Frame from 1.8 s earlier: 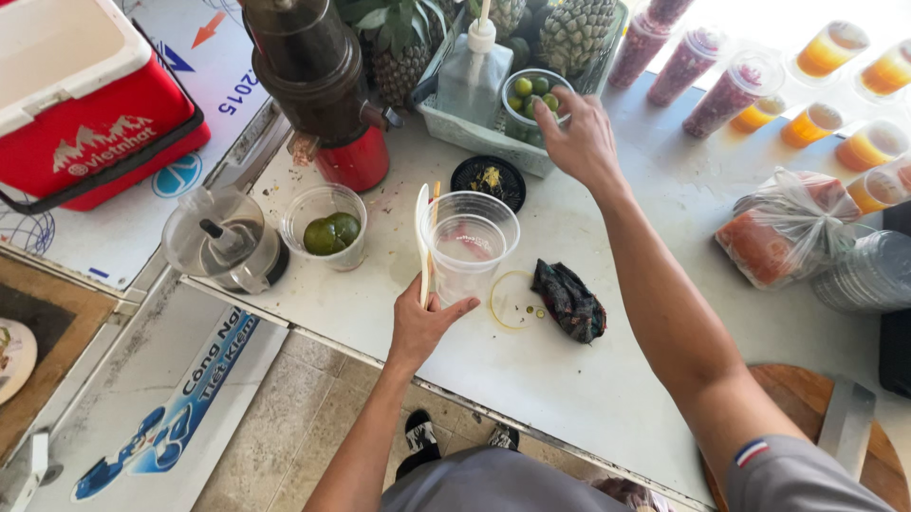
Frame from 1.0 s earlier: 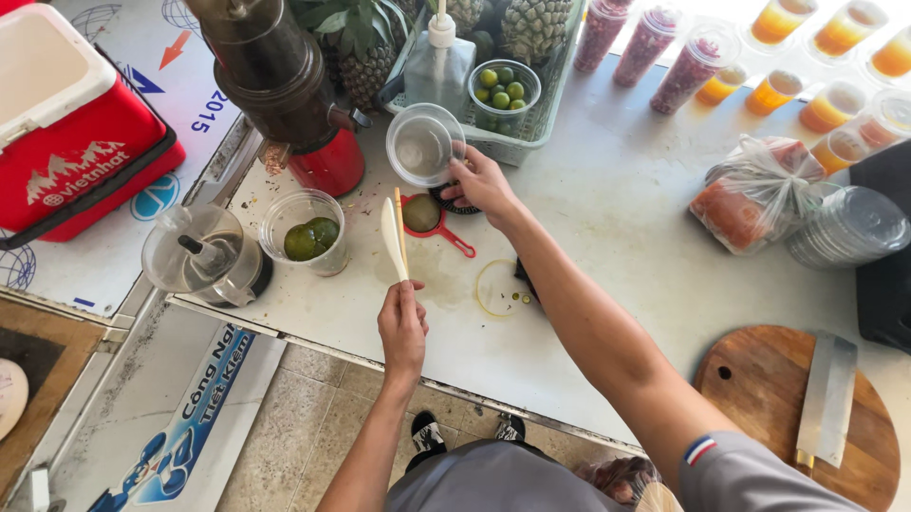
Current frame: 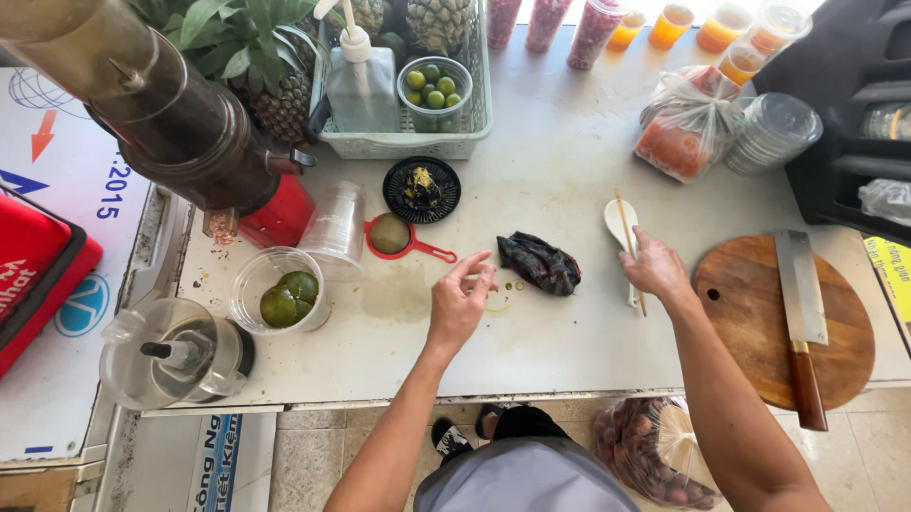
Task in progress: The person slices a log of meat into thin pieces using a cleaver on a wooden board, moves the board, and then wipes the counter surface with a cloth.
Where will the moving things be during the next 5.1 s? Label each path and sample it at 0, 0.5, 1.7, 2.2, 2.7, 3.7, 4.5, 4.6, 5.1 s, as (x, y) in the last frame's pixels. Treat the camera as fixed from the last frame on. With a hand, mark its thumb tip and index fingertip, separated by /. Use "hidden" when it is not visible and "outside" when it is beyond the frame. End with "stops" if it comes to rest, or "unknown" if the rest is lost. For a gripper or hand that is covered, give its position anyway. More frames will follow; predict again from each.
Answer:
white spoon and wooden chopsticks: (628, 249) (594, 163) stops
pineapple: (437, 21) outside hidden hidden outside hidden outside outside outside
round brown fruit: hidden hidden hidden (361, 117) (355, 114) (446, 81) (502, 76) (503, 74) (496, 66)
left hand: (491, 272)/(489, 254) (455, 30)/(406, 7) unknown
right hand: (622, 253)/(636, 225) (499, 128)/(497, 118) (412, 76)/(406, 67) (395, 93)/(391, 70) (362, 130)/(378, 124) (451, 93)/(447, 71) (509, 91)/(507, 76) (511, 90)/(508, 76) (501, 87)/(496, 67)

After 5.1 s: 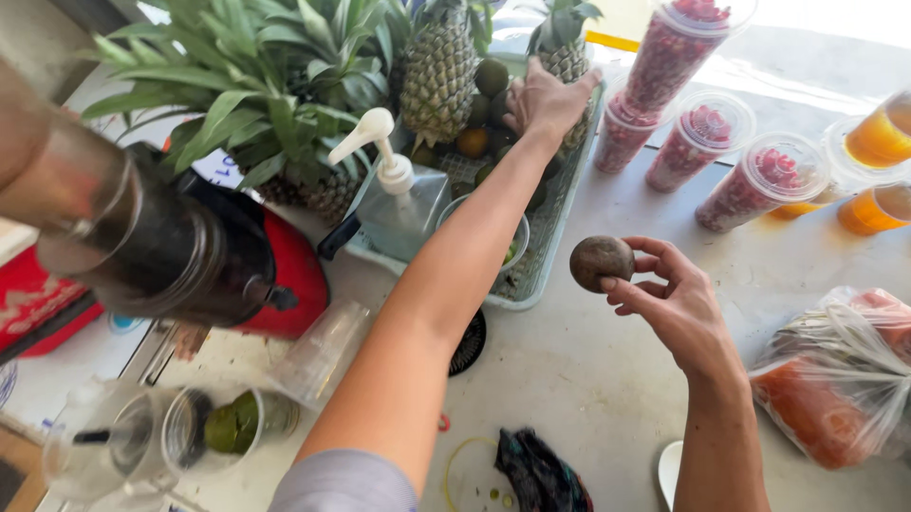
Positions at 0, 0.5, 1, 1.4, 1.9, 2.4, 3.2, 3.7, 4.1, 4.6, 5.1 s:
empty clear plastic cup: (319, 356) (319, 356) (319, 356) (319, 356) (319, 356) (319, 356) (423, 406) (481, 328) (570, 151) (598, 171) (626, 191)
pineapple: (561, 78) (454, 347) stops
round brown fruit: (601, 263) (433, 446) outside outside hidden hidden hidden hidden hidden hidden hidden
black citrus juicer top: (468, 341) (468, 341) (468, 341) (468, 341) (468, 341) (468, 341) (468, 341) (468, 341) (468, 341) (468, 341) (512, 300)
left hand: (598, 76)/(528, 53) (250, 510)/(253, 487) outside outside outside outside (439, 421)/(439, 405) (437, 401)/(432, 372) (457, 369)/(455, 337) (458, 354)/(453, 339) (411, 412)/(418, 393)
right hand: (601, 281)/(613, 240) (469, 431)/(455, 379) outside outside outside outside (477, 444)/(496, 388) (516, 344)/(528, 328) (583, 146)/(592, 130) (531, 264)/(540, 253) (544, 330)/(547, 298)

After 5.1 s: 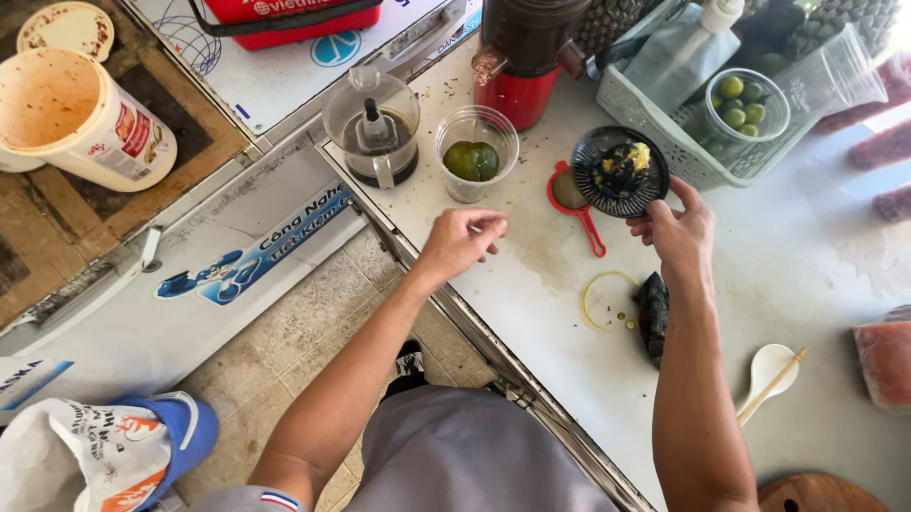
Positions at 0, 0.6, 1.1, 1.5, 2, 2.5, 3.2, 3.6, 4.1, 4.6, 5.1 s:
black citrus juicer top: (619, 171) (434, 104) (428, 108) (425, 106) (422, 97) (413, 109) (406, 117) (404, 108) (382, 104) (398, 115) (398, 115)
dark patterned cloth: (652, 316) (652, 316) (652, 316) (652, 316) (652, 316) (652, 316) (652, 316) (652, 316) (652, 316) (652, 316) (742, 316)
left hand: (506, 225)/(508, 217) (381, 101)/(388, 83) (383, 98)/(390, 85) (381, 99)/(393, 93) (379, 104)/(393, 94) (372, 107)/(377, 119) (358, 112)/(363, 108) (358, 108)/(367, 110) (336, 104)/(352, 104) (357, 121)/(348, 101) (626, 243)/(615, 228)
right hand: (651, 203)/(661, 177) (469, 132)/(486, 93) (462, 124)/(477, 88) (419, 84)/(431, 43) (407, 111)/(421, 37) (400, 115)/(410, 55) (397, 123)/(408, 66) (395, 113)/(411, 55) (370, 123)/(379, 70) (546, 145)/(576, 104) (737, 338)/(767, 321)

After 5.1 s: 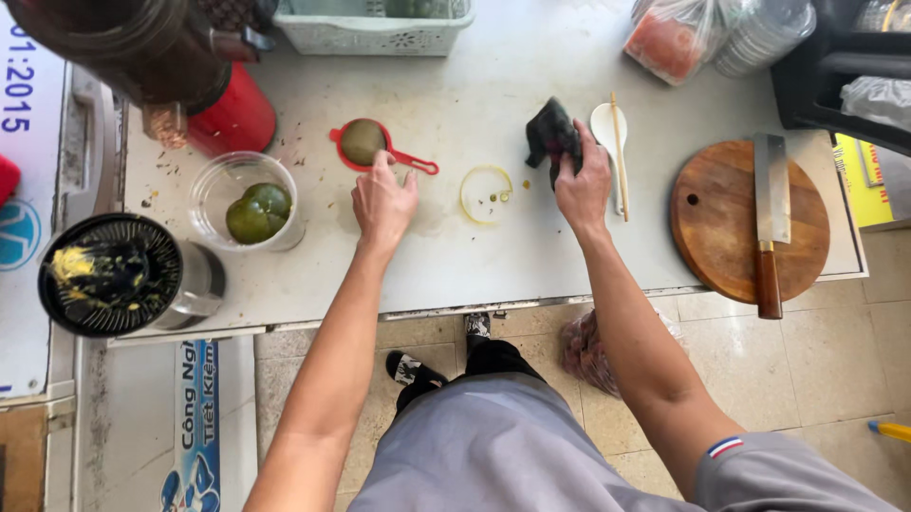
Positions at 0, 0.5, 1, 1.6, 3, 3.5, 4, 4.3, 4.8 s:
small red strainer: (366, 145) (374, 120) (390, 111) (376, 108) (426, 0) (426, 11) (426, 21) stops
dark patterned cloth: (555, 138) (539, 52) outside outside (519, 106) (602, 135) (423, 163) (477, 103) (368, 205)
left hand: (414, 172)/(397, 167) (410, 156)/(397, 150) (417, 146)/(397, 146) (408, 133)/(400, 149) (419, 50)/(423, 57) outside (372, 238)/(349, 224) (373, 258)/(351, 246) (371, 234)/(287, 261)
right hand: (567, 157)/(575, 124) (549, 70)/(546, 41) outside outside (523, 104)/(510, 81) (593, 160)/(597, 126) (447, 161)/(434, 135) (472, 131)/(475, 94) (399, 202)/(366, 191)

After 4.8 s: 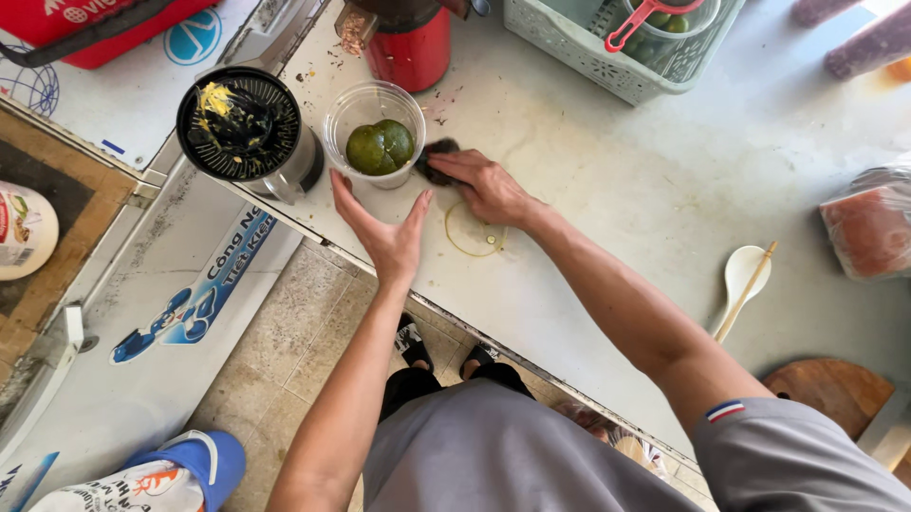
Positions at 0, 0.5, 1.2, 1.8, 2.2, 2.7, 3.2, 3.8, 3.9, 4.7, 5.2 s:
dark patterned cloth: (440, 161) (427, 107) (254, 29) (367, 199) (314, 98) (514, 155) (588, 180) (524, 218) (532, 227) (394, 273) (148, 432)
clear cup with green citrus halves: (376, 138) (348, 187) (291, 236) (281, 232) (279, 230) (326, 133) (371, 148) stops
thin yellow strip: (448, 230) (448, 230) (448, 230) (448, 230) (448, 230) (448, 230) (448, 230) (487, 271) (492, 263) (153, 355) outside
left hand: (427, 193)/(332, 174) (397, 209)/(312, 173) (334, 255)/(257, 220) (327, 255)/(245, 223) (323, 252)/(241, 224) (366, 162)/(276, 127) (418, 188)/(346, 166) (414, 280)/(382, 242) (444, 297)/(406, 253) (138, 428)/(147, 406) outside
right hand: (471, 175)/(446, 146) (439, 147)/(414, 109) (309, 65)/(262, 21) (407, 183)/(359, 190) (377, 132)/(331, 110) (540, 168)/(522, 131) (599, 215)/(594, 181) (528, 219)/(525, 188) (536, 216)/(529, 189) (410, 264)/(392, 243) (147, 416)/(119, 402)

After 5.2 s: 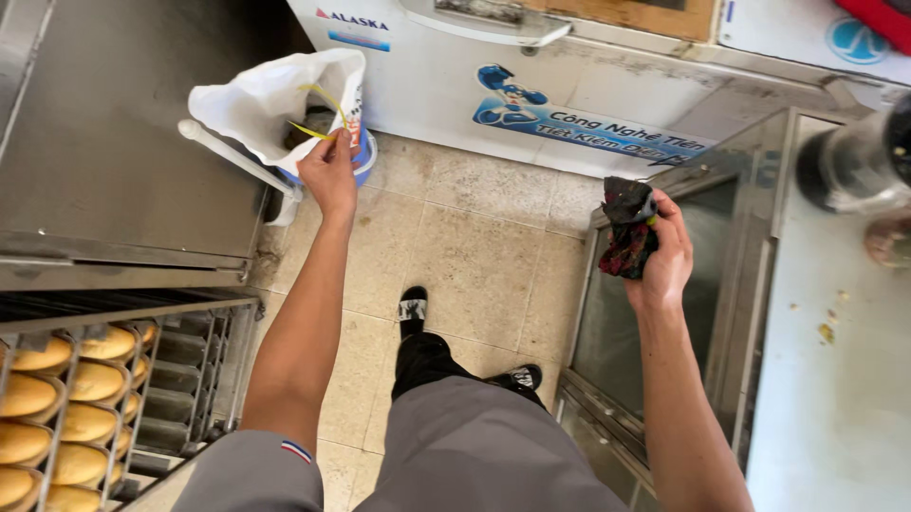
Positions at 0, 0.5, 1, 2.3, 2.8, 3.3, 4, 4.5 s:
dark patterned cloth: (628, 226) (630, 245) (817, 287) (875, 297) (728, 233) (650, 224) (361, 155) (308, 145)
small fruit scraps and seeds: (827, 329) (827, 329) (827, 329) (827, 329) (739, 266) (575, 214) hidden hidden
left hand: (348, 134)/(348, 130) (374, 189)/(376, 190) (649, 219)/(647, 197) (738, 250)/(718, 205) (687, 238)/(710, 204) (540, 190)/(569, 164) (338, 148)/(361, 157) (328, 150)/(332, 161)
right hand: (657, 218)/(649, 190) (678, 230)/(654, 214) (819, 284)/(851, 265) (872, 310)/(896, 278) (744, 259)/(760, 219) (680, 213)/(665, 180) (373, 143)/(378, 129) (452, 223)/(450, 207)

